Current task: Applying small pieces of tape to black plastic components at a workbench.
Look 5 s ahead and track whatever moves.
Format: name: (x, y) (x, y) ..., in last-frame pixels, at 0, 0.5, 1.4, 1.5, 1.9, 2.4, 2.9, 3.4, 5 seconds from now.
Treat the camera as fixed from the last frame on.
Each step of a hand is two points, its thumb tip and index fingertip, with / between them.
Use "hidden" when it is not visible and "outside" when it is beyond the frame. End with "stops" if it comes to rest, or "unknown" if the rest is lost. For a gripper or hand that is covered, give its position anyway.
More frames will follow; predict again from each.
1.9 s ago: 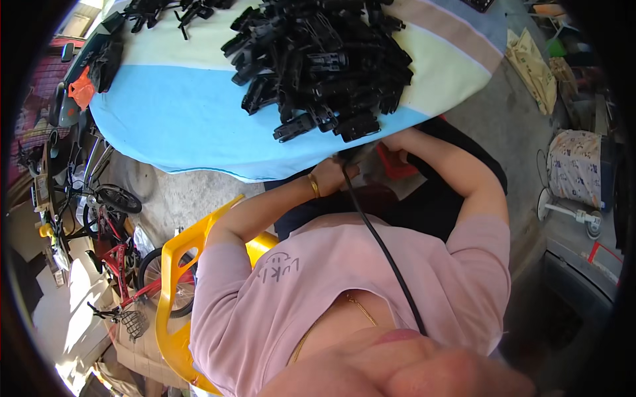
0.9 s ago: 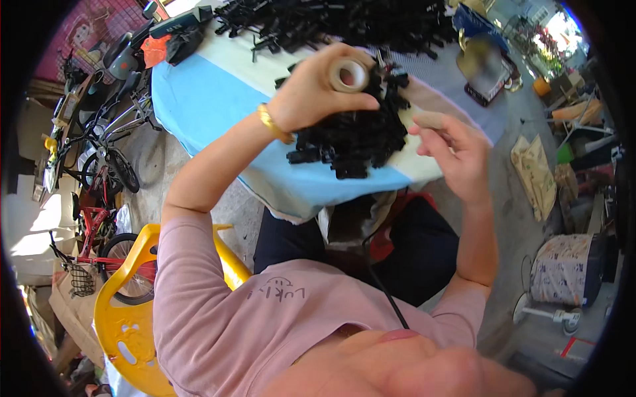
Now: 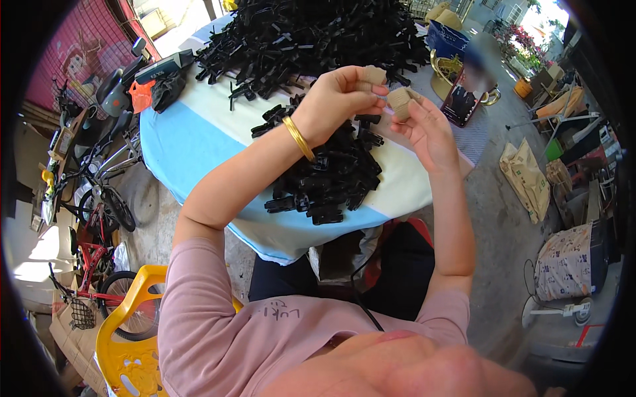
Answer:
beige bandage tape roll: (400, 102) (405, 112) (423, 126) (421, 131) (416, 142) (417, 129) (409, 140) (405, 151) (397, 160)
left hand: (377, 94)/(384, 81) (385, 110)/(386, 101) (392, 109)/(401, 123) (390, 110)/(401, 128) (401, 134)/(401, 143) (398, 122)/(401, 130) (390, 140)/(403, 131) (390, 143)/(395, 133) (375, 102)/(386, 102)
right hand: (416, 101)/(397, 94) (397, 120)/(409, 102) (429, 121)/(427, 104) (424, 121)/(425, 108) (413, 125)/(420, 107) (419, 121)/(416, 98) (408, 134)/(395, 111) (399, 138)/(385, 119) (400, 156)/(382, 126)

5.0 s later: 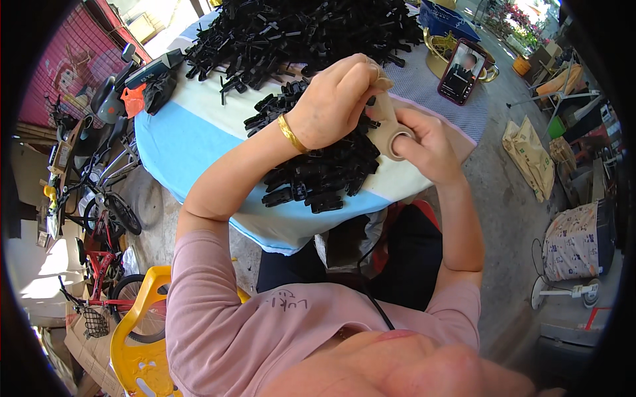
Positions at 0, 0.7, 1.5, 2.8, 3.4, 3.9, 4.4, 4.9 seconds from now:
beige bandage tape roll: (395, 142) (396, 142) (388, 150) (391, 150) (388, 164) (405, 124) (446, 100) (446, 161)
left hand: (367, 83)/(378, 82) (384, 105)/(393, 62) (390, 120)/(394, 117) (388, 130)/(382, 119) (391, 140)/(381, 129) (392, 262)/(394, 259) (402, 178)/(397, 156) (397, 148)/(371, 130)
right hand: (398, 137)/(377, 108) (397, 123)/(397, 115) (375, 127)/(399, 86) (397, 139)/(393, 113) (381, 149)/(374, 138) (389, 112)/(383, 106) (434, 83)/(429, 72) (425, 144)/(434, 118)

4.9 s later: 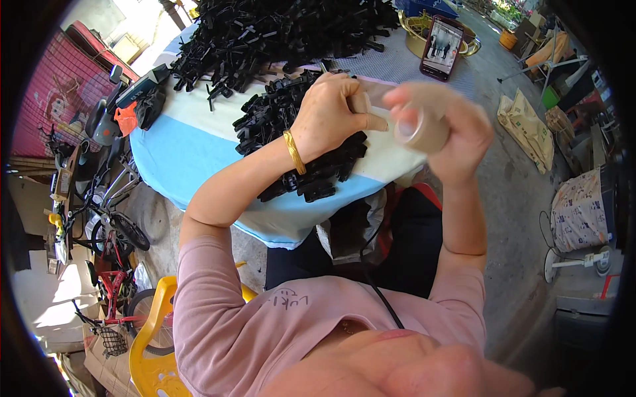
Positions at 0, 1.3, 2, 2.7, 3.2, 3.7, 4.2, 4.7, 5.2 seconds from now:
beige bandage tape roll: (421, 130) (380, 130) (393, 132) (381, 114) (380, 119) (373, 124) (374, 88) (374, 48) (408, 56)
left hand: (379, 128)/(351, 114) (364, 108)/(365, 96) (363, 103)/(368, 95) (361, 107)/(354, 102) (361, 106)/(353, 101) (361, 105)/(364, 115) (294, 65)/(294, 75) (340, 52)/(323, 35) (352, 47)/(372, 33)
right hand: (398, 116)/(402, 89) (378, 114)/(387, 79) (399, 107)/(368, 122) (379, 116)/(370, 105) (374, 112)/(366, 111) (373, 113)/(369, 127) (344, 152)/(355, 162) (364, 59)/(359, 44) (403, 64)/(394, 47)

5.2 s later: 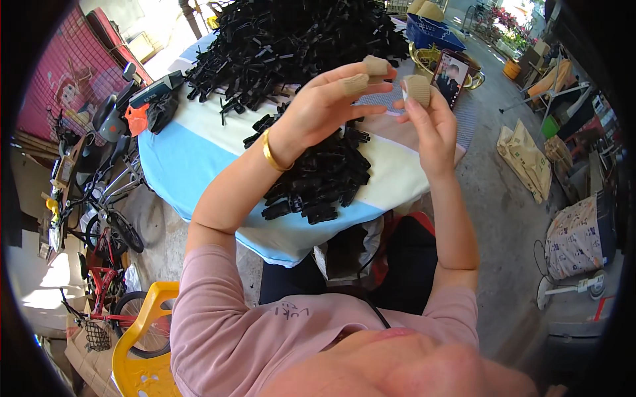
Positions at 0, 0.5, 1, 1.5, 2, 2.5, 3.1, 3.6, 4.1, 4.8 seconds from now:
beige bandage tape roll: (416, 91) (389, 115) (388, 119) (399, 117) (393, 122) (399, 123) (397, 127) (391, 133) (380, 127) (422, 116)
left hand: (366, 80)/(385, 68) (377, 111)/(382, 70) (373, 116)/(382, 78) (379, 111)/(375, 64) (374, 119)/(372, 67) (383, 131)/(382, 84) (383, 134)/(385, 70) (389, 131)/(382, 72) (383, 117)/(385, 67) (387, 165)/(422, 130)
right hand: (410, 100)/(404, 82) (381, 128)/(388, 118) (383, 132)/(391, 121) (395, 130)/(400, 118) (386, 136)/(395, 127) (400, 126)/(395, 114) (398, 120)/(394, 110) (394, 119)/(413, 88) (401, 122)/(396, 91) (417, 112)/(413, 95)

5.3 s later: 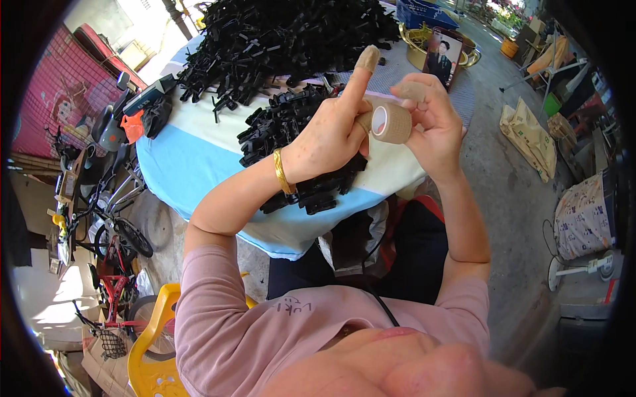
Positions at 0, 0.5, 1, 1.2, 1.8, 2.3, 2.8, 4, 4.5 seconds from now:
beige bandage tape roll: (392, 123) (394, 133) (387, 123) (384, 123) (374, 104) (375, 98) (372, 97) (410, 102) (448, 90)
left hand: (365, 127)/(369, 57) (359, 103)/(384, 64) (367, 108)/(367, 44) (374, 118)/(380, 58) (371, 95)/(371, 52) (364, 93)/(366, 49) (366, 98)/(381, 63) (374, 148)/(397, 90) (377, 141)/(391, 86)
right hand: (390, 113)/(396, 87) (386, 128)/(367, 113) (385, 113)/(369, 104) (380, 113)/(365, 104) (370, 114)/(380, 84) (376, 108)/(380, 98) (379, 109)/(382, 87) (401, 95)/(393, 80) (433, 79)/(422, 67)

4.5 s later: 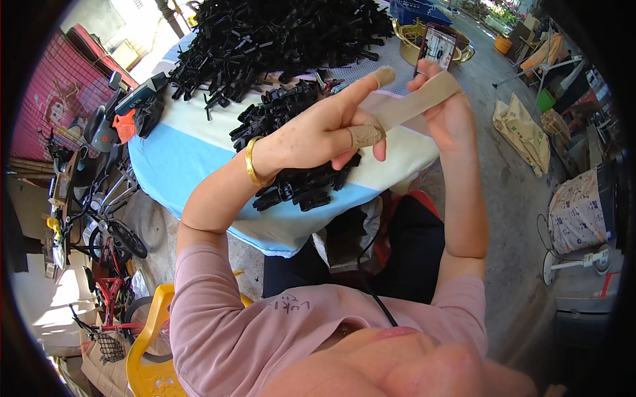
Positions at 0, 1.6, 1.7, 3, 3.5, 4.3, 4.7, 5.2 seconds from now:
beige bandage tape roll: (444, 86) (380, 177) (379, 177) (392, 240) (428, 267) (417, 151) (419, 167) (424, 141)
left hand: (374, 136)/(388, 82) (361, 111)/(387, 99) (365, 123)/(389, 109) (379, 220)/(403, 195) (342, 227)/(376, 183) (361, 221)/(401, 108) (352, 151)/(393, 98) (374, 166)/(385, 118)
right hand: (429, 75)/(418, 63) (369, 127)/(351, 137) (367, 133)/(353, 147) (381, 215)/(378, 228) (410, 254)/(421, 257) (380, 159)/(407, 85) (383, 155)/(407, 109) (411, 129)/(417, 93)

